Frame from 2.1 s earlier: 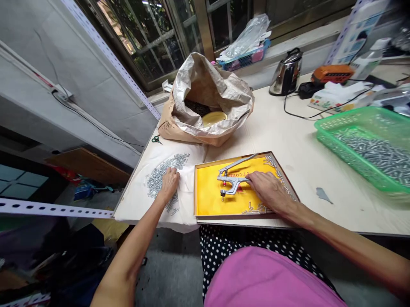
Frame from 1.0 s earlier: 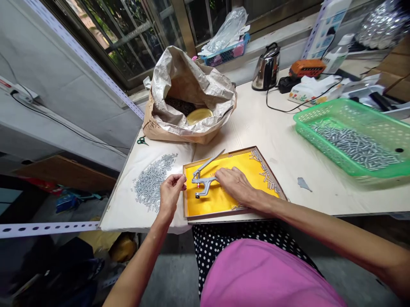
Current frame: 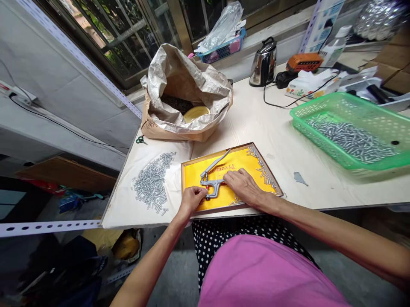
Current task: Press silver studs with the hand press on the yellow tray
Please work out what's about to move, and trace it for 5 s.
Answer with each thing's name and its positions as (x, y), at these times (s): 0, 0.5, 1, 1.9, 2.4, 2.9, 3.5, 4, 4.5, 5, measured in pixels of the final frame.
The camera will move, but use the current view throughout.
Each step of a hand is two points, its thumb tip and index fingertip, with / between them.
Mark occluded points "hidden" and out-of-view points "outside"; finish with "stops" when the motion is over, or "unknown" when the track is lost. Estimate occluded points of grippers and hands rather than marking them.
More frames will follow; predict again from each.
small silver stud: (207, 190) (208, 195) (209, 195) (210, 195) (210, 195) (209, 196) (211, 197) stops
left hand: (209, 190)/(207, 196) (215, 193)/(205, 201) (215, 194)/(206, 202) (225, 204)/(229, 201) (209, 192)/(208, 198) (214, 195)/(205, 203) (216, 197)/(206, 204) (217, 198)/(209, 206) stops
right hand: (227, 181)/(227, 185) (228, 182)/(226, 185) (225, 180)/(225, 181) (218, 162)/(219, 164) (225, 183)/(226, 184) (227, 183)/(227, 186) (228, 185)/(227, 187) (222, 175)/(221, 176) (219, 165)/(217, 167) (222, 184)/(217, 167)

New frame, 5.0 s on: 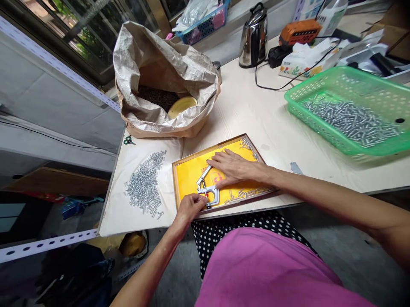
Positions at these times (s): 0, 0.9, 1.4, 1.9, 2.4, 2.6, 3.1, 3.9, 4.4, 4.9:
silver hand press pliers: (209, 186) (214, 178) (216, 176) (209, 176) (209, 178) (208, 179) stops
left hand: (209, 198)/(205, 205) (219, 188)/(216, 168) (217, 178)/(216, 176) (226, 188)/(226, 182) (219, 188)/(220, 185) (200, 186)/(198, 189) (174, 177)/(173, 174) (149, 184)/(152, 187) (190, 187)/(190, 188) (192, 187)/(194, 188)
right hand: (216, 182)/(209, 164) (226, 187)/(214, 167) (221, 175)/(222, 174) (222, 166)/(220, 164) (221, 159)/(222, 161) (221, 160)/(221, 161) (223, 159)/(222, 162) (223, 159)/(223, 162) (222, 159)/(221, 161) (218, 186)/(218, 184)

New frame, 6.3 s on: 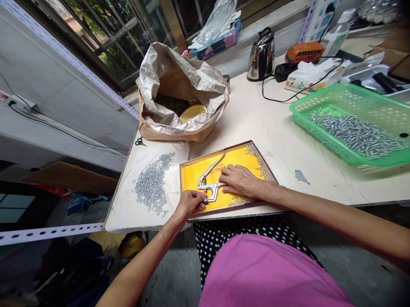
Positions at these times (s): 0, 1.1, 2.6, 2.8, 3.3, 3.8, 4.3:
small silver stud: hidden hidden hidden hidden hidden (180, 180) (208, 187)
left hand: (208, 194)/(205, 199) (207, 191)/(204, 192) (238, 196)/(237, 199) (242, 194)/(241, 196) (162, 182)/(164, 184) (175, 182)/(177, 183) (208, 186)/(206, 191)
right hand: (223, 189)/(222, 182) (224, 186)/(222, 172) (227, 164)/(229, 166) (229, 163)/(230, 164) (232, 160)/(234, 163) stops

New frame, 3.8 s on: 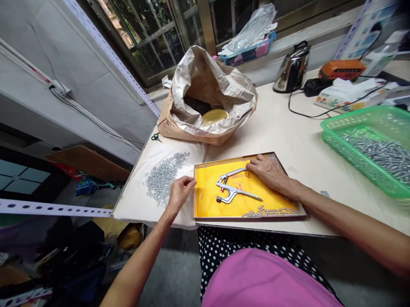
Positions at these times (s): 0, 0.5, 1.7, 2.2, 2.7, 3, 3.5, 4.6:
silver hand press pliers: (231, 188) (233, 187) (233, 187) (242, 185) (238, 184) (227, 185) (232, 186) (229, 190)
small silver stud: (195, 180) (223, 193) (222, 197) hidden hidden hidden hidden hidden
left hand: (191, 181)/(192, 182) (223, 192)/(221, 196) (222, 195)/(220, 200) (246, 193)/(246, 180) (242, 188)/(239, 182) (256, 203)/(254, 201) (229, 191)/(231, 187) (173, 183)/(176, 185)
right hand: (253, 169)/(253, 172) (254, 168)/(252, 171) (251, 195)/(246, 173) (248, 194)/(245, 177) (244, 188)/(243, 180) (248, 171)/(248, 171) (251, 170)/(250, 174) (252, 171)/(250, 175)

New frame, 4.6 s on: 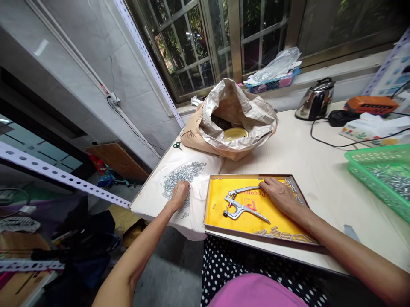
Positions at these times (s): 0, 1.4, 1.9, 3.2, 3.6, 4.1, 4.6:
silver hand press pliers: (240, 204) (233, 197) hidden (246, 200) (241, 200) stops
small silver stud: hidden (195, 201) (179, 205) (223, 201) (234, 209) stops
left hand: (187, 188)/(190, 190) (199, 201)/(198, 204) (182, 202)/(186, 207) (225, 202)/(223, 205) (237, 210)/(234, 211) (238, 210)/(233, 211) (241, 214)/(233, 215)
right hand: (266, 188)/(264, 192) (191, 200)/(198, 204) (192, 202)/(191, 194) (258, 206)/(257, 210) (255, 207)/(254, 211) stops

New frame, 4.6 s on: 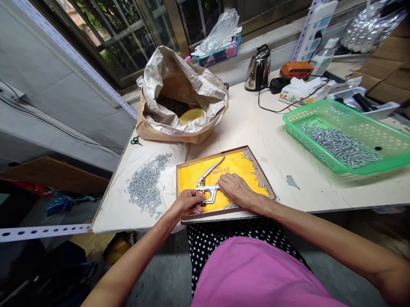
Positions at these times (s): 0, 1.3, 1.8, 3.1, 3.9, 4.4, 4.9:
silver hand press pliers: (209, 185) (208, 186) (207, 187) (209, 188) (216, 180) (213, 177) (213, 181)
small silver stud: (204, 197) (196, 192) (201, 196) (203, 202) hidden hidden hidden
left hand: (210, 197)/(203, 200) (196, 194)/(198, 196) (205, 195)/(201, 200) (208, 201)/(200, 209) (218, 189)/(216, 181) (219, 189)/(221, 183) (209, 188)/(211, 186)
right hand: (220, 186)/(220, 188) (219, 187)/(220, 190) (218, 188)/(220, 191) (221, 193)/(213, 170) (222, 185)/(222, 180) (222, 183)/(222, 173) (227, 167)/(227, 169)

